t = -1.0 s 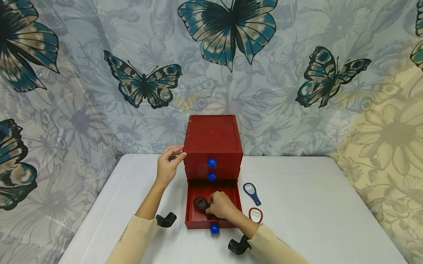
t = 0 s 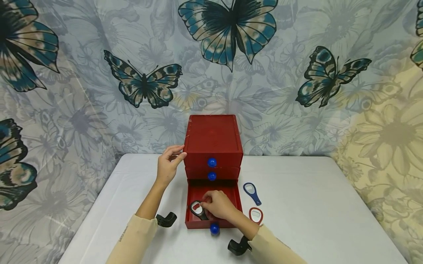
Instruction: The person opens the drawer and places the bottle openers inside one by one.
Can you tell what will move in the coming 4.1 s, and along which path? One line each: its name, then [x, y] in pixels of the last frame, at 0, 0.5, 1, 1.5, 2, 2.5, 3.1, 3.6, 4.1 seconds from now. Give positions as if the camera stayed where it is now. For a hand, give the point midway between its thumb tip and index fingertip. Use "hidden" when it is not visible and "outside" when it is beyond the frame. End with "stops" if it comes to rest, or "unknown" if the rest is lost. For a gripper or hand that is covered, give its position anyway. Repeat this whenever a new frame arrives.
right hand: [207, 204] [237, 194] [251, 188] [258, 189] [261, 195] [261, 198] [261, 197] [259, 198] [256, 200]

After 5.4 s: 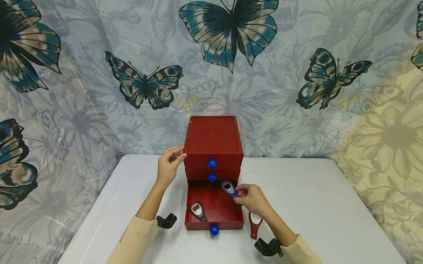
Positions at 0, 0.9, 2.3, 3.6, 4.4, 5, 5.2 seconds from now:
blue bottle opener: [231, 190] [212, 199] [209, 202] stops
right hand: [240, 196] [221, 204] [216, 199] [260, 215] [262, 225] stops

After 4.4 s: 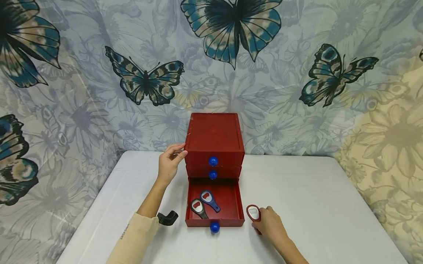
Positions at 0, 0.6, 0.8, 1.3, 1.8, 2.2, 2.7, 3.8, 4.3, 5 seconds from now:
red bottle opener: [255, 217] [255, 216] [255, 215] [254, 210] [248, 199] [236, 192] [224, 190] [222, 198] stops
right hand: [263, 223] [266, 223] [265, 223] [264, 217] [258, 206] [246, 199] [233, 195] [229, 203] [229, 205] [229, 223]

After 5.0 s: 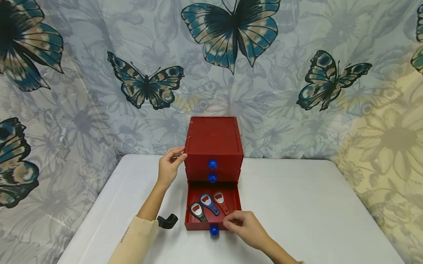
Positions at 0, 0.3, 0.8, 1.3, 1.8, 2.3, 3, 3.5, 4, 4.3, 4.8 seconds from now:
red drawer with blue knob: [214, 210] [214, 210] [214, 210] [214, 210] [213, 206] [212, 196] [213, 186] stops
right hand: [228, 225] [227, 238] [222, 239] [217, 237] [216, 231] [215, 213] [216, 194] stops

